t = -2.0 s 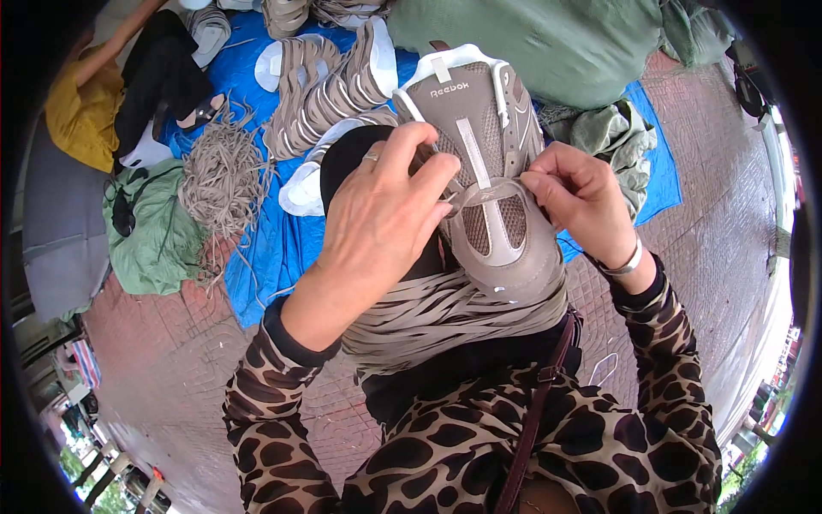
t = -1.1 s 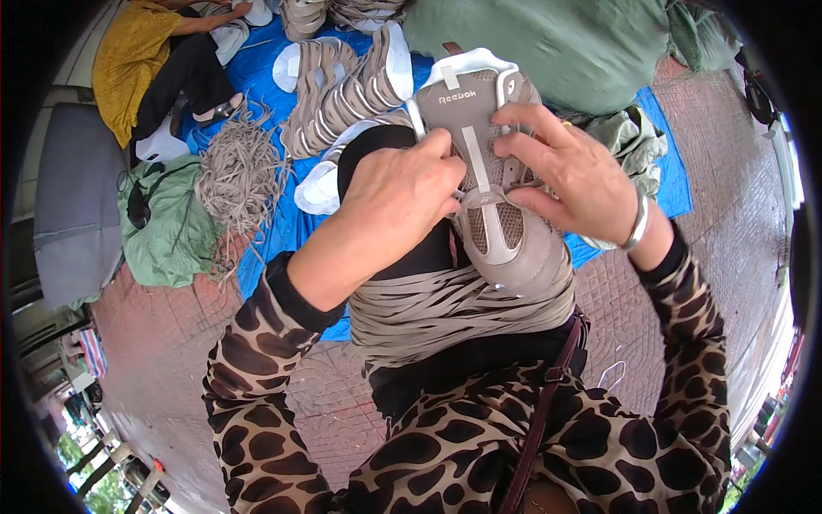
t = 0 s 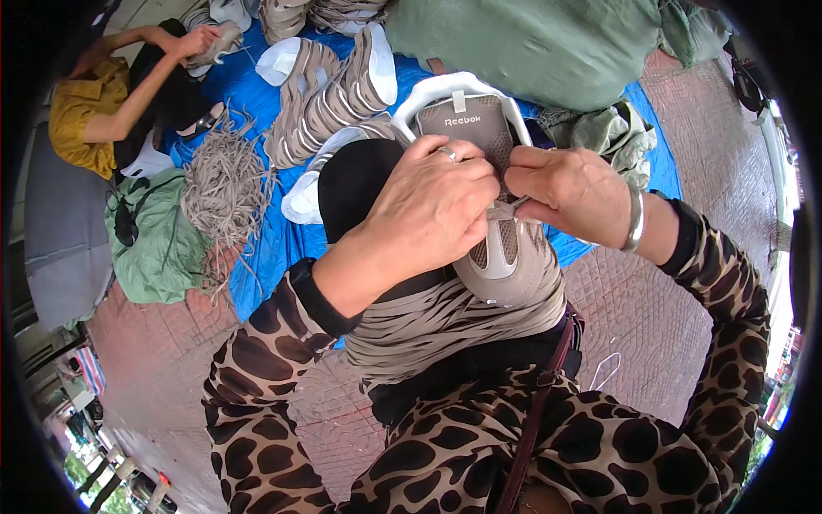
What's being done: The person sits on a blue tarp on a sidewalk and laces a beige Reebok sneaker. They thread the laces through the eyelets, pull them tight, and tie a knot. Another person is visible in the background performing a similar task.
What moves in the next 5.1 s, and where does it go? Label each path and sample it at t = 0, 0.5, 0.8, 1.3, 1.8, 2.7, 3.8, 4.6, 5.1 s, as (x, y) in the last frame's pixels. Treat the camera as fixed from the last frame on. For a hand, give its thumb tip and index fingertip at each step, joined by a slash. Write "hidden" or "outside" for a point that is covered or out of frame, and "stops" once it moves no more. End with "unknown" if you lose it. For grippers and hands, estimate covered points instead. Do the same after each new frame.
beige Reebok sneaker: (485, 190) (491, 193) (493, 191) (495, 185) (477, 180) (473, 169) (484, 176) (488, 172) (476, 175)
beige shoelace: (501, 209) (475, 210) (480, 203) (479, 206) (476, 203) (474, 200) (476, 164) (496, 160) (485, 198)
left hand: (476, 206)/(475, 200) (472, 145)/(477, 149) (469, 144)/(474, 150) (473, 154)/(470, 161) (427, 111)/(434, 110) (412, 11)/(446, 21) (468, 205)/(456, 200) (511, 275)/(533, 245) (496, 273)/(516, 243)
right hand: (527, 218)/(519, 187) (509, 188)/(516, 188) (514, 187)/(519, 196) (510, 181)/(512, 183) (448, 65)/(444, 80) unknown

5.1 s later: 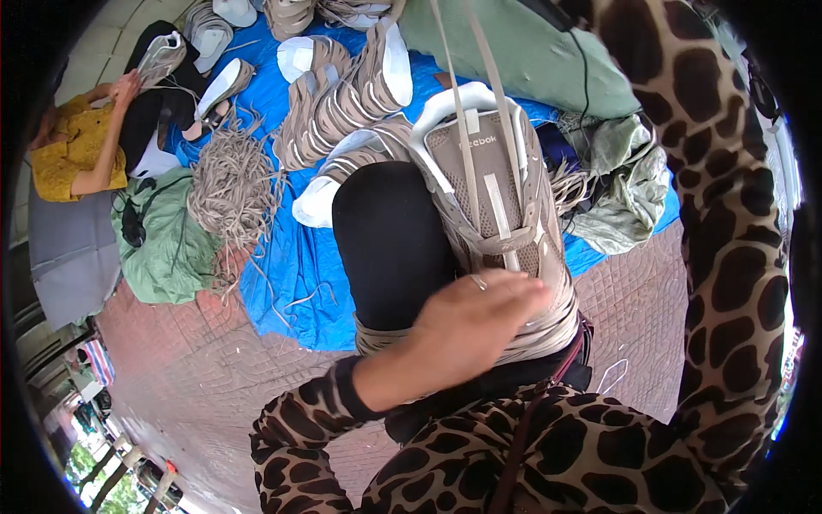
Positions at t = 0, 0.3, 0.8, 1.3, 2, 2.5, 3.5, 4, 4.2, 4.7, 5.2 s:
beige Reebok sneaker: (495, 203) (499, 214) stops
beige shoelace: (501, 212) (504, 212) (502, 243) (491, 211) (500, 228) (500, 231) (504, 235) (504, 235) (509, 233) (514, 236) (515, 231)
left hand: (511, 306)/(533, 278) (467, 159)/(455, 136) (324, 4)/(442, 19) (118, 281)/(129, 260) (255, 223)/(265, 207) (437, 226)/(427, 217) (456, 247)/(447, 250) (466, 247)/(455, 250) (469, 247)/(459, 243) (468, 241)/(450, 235) (465, 220)/(457, 218)

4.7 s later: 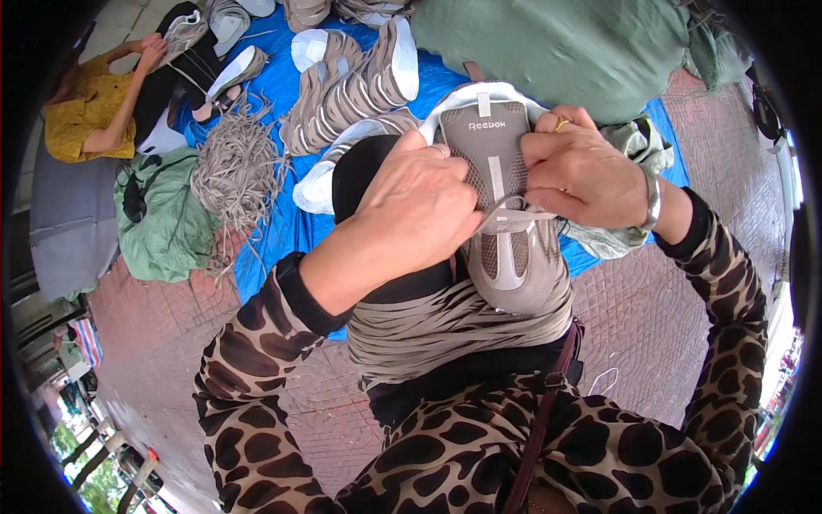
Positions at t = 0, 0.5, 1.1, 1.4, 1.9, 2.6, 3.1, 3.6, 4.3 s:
beige Reebok sneaker: (502, 195) (500, 191) (497, 185) (497, 185) (499, 179) (507, 180) (499, 182) (512, 189) (512, 182)
beige shoelace: (511, 216) (512, 212) (499, 200) (487, 194) (501, 189) (512, 189) (517, 195) (524, 202) (531, 197)
left hand: (466, 219)/(448, 212) (464, 200)/(456, 199) (475, 54)/(493, 64) outside (481, 208)/(462, 192) (477, 225)/(481, 214) (483, 228)/(504, 203) (487, 196)/(492, 194) (503, 243)/(529, 214)
right hand: (541, 203)/(549, 198) (509, 128)/(512, 132) outside (447, 54)/(429, 77) outside unknown

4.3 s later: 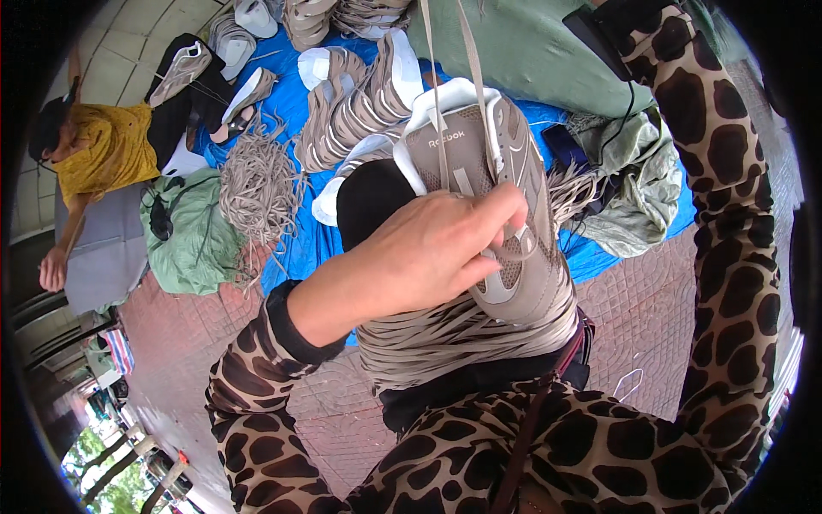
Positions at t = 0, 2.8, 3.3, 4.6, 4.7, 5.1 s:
beige shoelace: (503, 212) (455, 222) (459, 248) (488, 220) (489, 220) (495, 227)
left hand: (486, 257)/(508, 227) (238, 91)/(300, 85) (149, 126)/(204, 66) (388, 221)/(398, 195) (390, 222)/(400, 197) (428, 235)/(416, 238)
right hand: outside outside (499, 90)/(450, 97) (570, 195)/(563, 198) (571, 199)/(566, 201) (566, 205)/(572, 198)

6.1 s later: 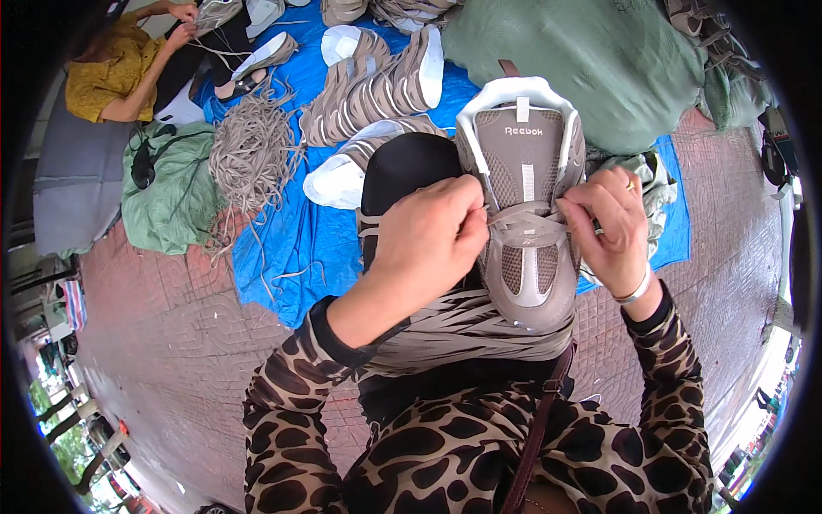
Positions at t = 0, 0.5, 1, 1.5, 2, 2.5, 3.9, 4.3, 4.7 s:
beige Reebok sneaker: (525, 202) (526, 204) (524, 184) (524, 184) (528, 189) (524, 198) stops
beige shoelace: (525, 222) (525, 223) (522, 202) (518, 208) (518, 218) (523, 210) (536, 191) (544, 204) (516, 203)
left hand: (477, 218)/(473, 212) (483, 212)/(478, 202) (510, 2)/outside outside (504, 175)/(496, 154) (479, 212)/(480, 192) (531, 42)/(561, 96) outside (151, 212)/(162, 198)
right hand: (565, 209)/(571, 197) (570, 215)/(579, 202) outside outside outside outside outside (597, 111)/(555, 106) (747, 208)/(747, 202)

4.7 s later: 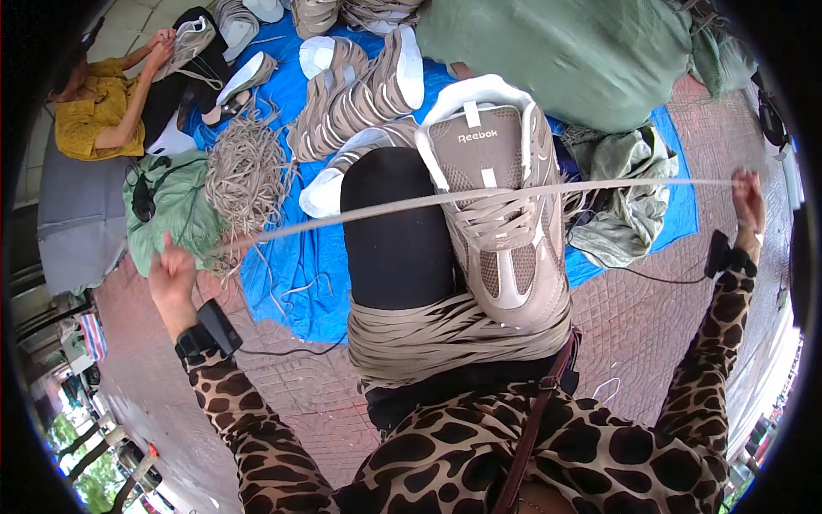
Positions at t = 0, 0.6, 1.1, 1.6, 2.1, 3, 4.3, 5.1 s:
left hand: (155, 248)/(163, 234) (413, 217)/(402, 186) (420, 216)/(422, 214) (424, 218)/(428, 206) (435, 210)/(432, 214) (476, 130)/(470, 130) (455, 173)/(451, 158) (505, 207)/(484, 198)
right hand: (750, 176)/(749, 169) (621, 151)/(601, 149) (560, 196)/(561, 194) (535, 193)/(546, 194) (540, 192)/(547, 194) (500, 128)/(505, 126) outside outside

